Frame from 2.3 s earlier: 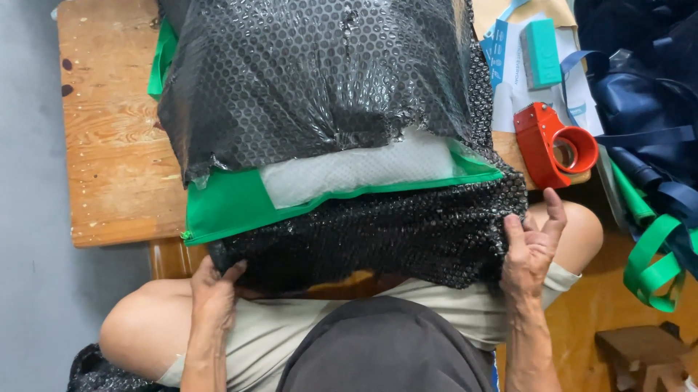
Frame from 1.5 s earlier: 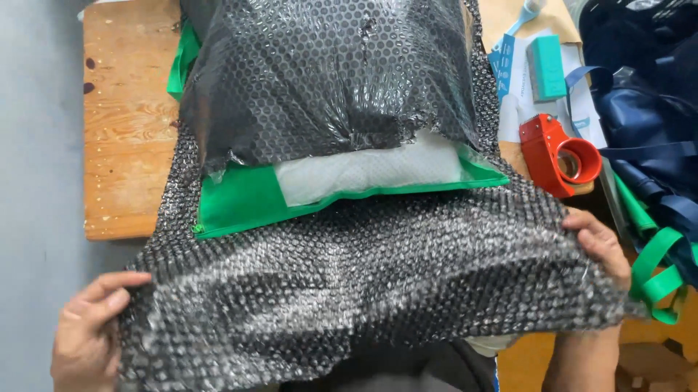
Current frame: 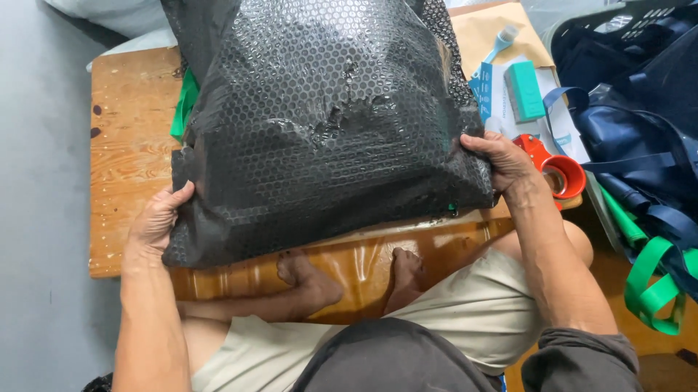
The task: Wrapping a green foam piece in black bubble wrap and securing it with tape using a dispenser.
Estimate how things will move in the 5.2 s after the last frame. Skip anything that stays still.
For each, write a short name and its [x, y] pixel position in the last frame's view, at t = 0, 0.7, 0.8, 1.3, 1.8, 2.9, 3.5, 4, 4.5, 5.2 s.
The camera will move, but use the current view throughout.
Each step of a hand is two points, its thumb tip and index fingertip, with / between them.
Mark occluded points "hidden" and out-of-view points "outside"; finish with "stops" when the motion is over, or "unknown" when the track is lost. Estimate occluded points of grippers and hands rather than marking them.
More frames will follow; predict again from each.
left hand: [188, 187]/[203, 182] [152, 171]/[183, 164] [144, 162]/[194, 157] [149, 172]/[157, 157] [154, 173]/[158, 146] [145, 175]/[158, 172] [151, 173]/[145, 170] [147, 170]/[132, 165] [157, 167]/[137, 166] [368, 168]/[361, 109]
right hand: [467, 142]/[456, 137] [505, 132]/[504, 110] [506, 132]/[503, 110] [510, 131]/[508, 114] [515, 131]/[511, 112] [511, 128]/[506, 112] [511, 127]/[515, 131] [511, 120]/[513, 118] [489, 129]/[495, 125] [487, 128]/[507, 114]

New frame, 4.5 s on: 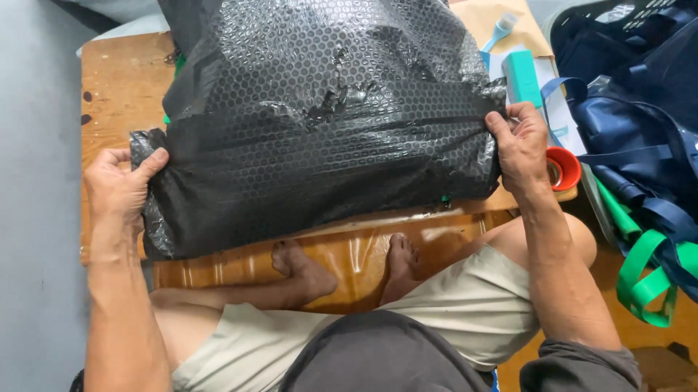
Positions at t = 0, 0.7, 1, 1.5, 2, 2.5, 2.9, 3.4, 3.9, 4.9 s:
red tape dispenser: [557, 170] [557, 170] [557, 170] [532, 153] [593, 190] [442, 274] [400, 283] [384, 288] stops
left hand: [154, 156]/[134, 155] [366, 157]/[360, 97] [363, 160]/[359, 102] [365, 159]/[361, 102] [370, 161]/[344, 86] [359, 218]/[392, 203] [373, 252]/[376, 228] [361, 250]/[354, 230] [360, 256]/[349, 234] [364, 254]/[348, 231]
right hand: [491, 119]/[496, 114] [488, 117]/[509, 103] [372, 172]/[390, 121] [520, 156]/[546, 154] [580, 198]/[589, 197] [447, 302]/[443, 268] [405, 303]/[402, 291] [381, 332]/[389, 303] [380, 331]/[390, 313] [382, 323]/[386, 301]

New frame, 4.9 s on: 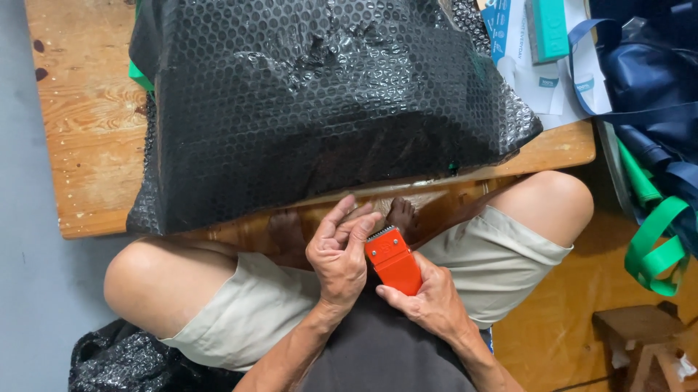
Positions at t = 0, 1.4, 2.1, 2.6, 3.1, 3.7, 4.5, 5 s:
red tape dispenser: [394, 261] [407, 259] [418, 267] [506, 231] [575, 130] [605, 146] stops
clear tape piece: hidden hidden hidden hidden [449, 195] [453, 193] [438, 206] [418, 211]
left hand: [369, 223]/[351, 198] [400, 239]/[402, 226] [413, 247]/[420, 246] [435, 270]/[433, 220] [407, 268]/[420, 181] [333, 205]/[427, 161] [381, 303]/[399, 151] [401, 276]/[385, 139]
right hand: [385, 293]/[390, 271] [391, 280]/[395, 272] [395, 284]/[402, 280] [471, 241]/[487, 238] [534, 142]/[564, 147] [543, 181]/[558, 162] [440, 212]/[455, 208] [423, 233]/[435, 229]

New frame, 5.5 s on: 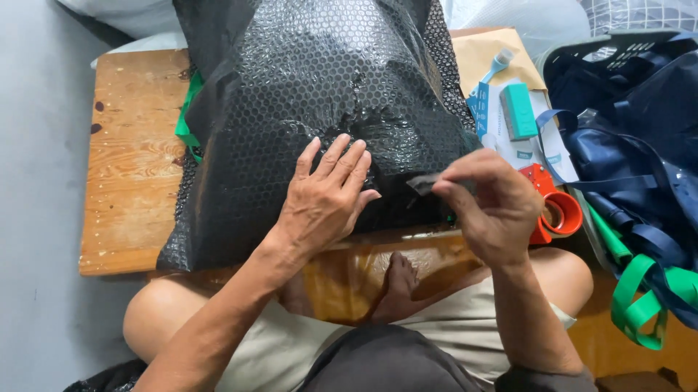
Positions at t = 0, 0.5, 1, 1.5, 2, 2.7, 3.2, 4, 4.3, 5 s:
clear tape piece: [423, 183] [398, 122] [374, 112] [373, 110] stops
right hand: [434, 186]/[446, 177] [401, 129]/[408, 113] [377, 119]/[382, 103] [376, 120]/[381, 105] [373, 122]/[377, 105] [367, 126]/[377, 107] [365, 121]/[389, 70] [357, 104]/[385, 51] [366, 105]/[389, 54] [373, 110]/[385, 66]

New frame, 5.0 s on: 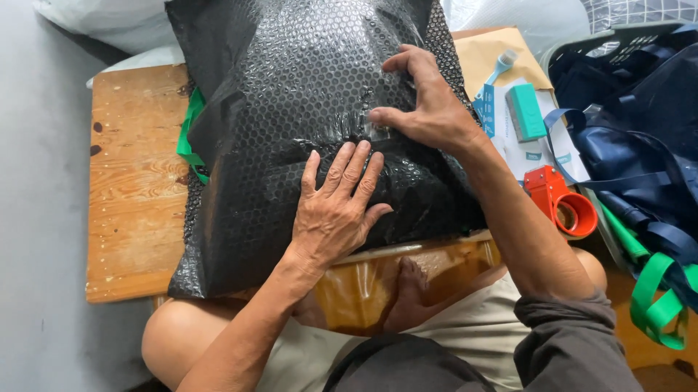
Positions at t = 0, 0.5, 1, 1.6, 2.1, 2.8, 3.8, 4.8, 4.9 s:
red tape dispenser: [558, 203] [558, 203] [558, 203] [558, 203] [558, 203] [551, 199] [454, 299] [414, 292] [414, 297]
left hand: [387, 205]/[378, 156] [386, 204]/[377, 154] [387, 205]/[377, 156] [381, 209]/[372, 155] [340, 180]/[313, 145] [336, 178]/[307, 135] [403, 250]/[426, 227] [400, 252]/[385, 207] [401, 252]/[386, 206]
right hand: [376, 119]/[386, 74] [392, 145]/[406, 89] [406, 129]/[403, 89] [361, 174]/[370, 110] [363, 182]/[375, 114] [523, 204]/[555, 210] [449, 340]/[453, 312] [400, 331]/[405, 296] [400, 332]/[403, 302]

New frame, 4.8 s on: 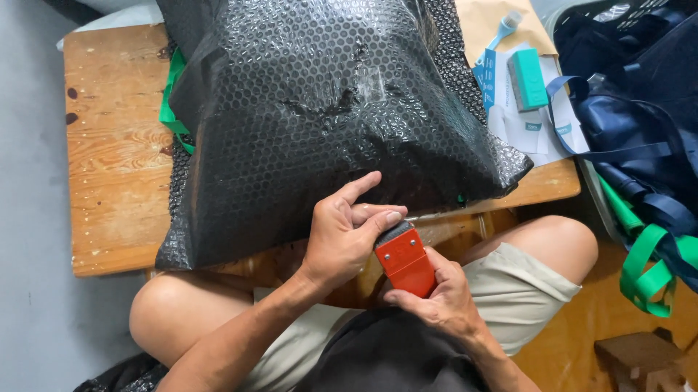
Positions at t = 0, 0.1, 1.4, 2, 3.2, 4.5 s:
red tape dispenser: [405, 261] [404, 266] [402, 267] [398, 263] [441, 221] [562, 180]
left hand: [390, 220]/[377, 175] [391, 220]/[377, 173] [385, 220]/[372, 174] [384, 219]/[372, 172] [472, 341]/[491, 331] [314, 185]/[379, 156]
right hand: [391, 300]/[396, 266] [390, 301]/[394, 271] [385, 300]/[388, 282] [383, 295]/[389, 272] [421, 264]/[433, 236] [455, 198]/[452, 182]

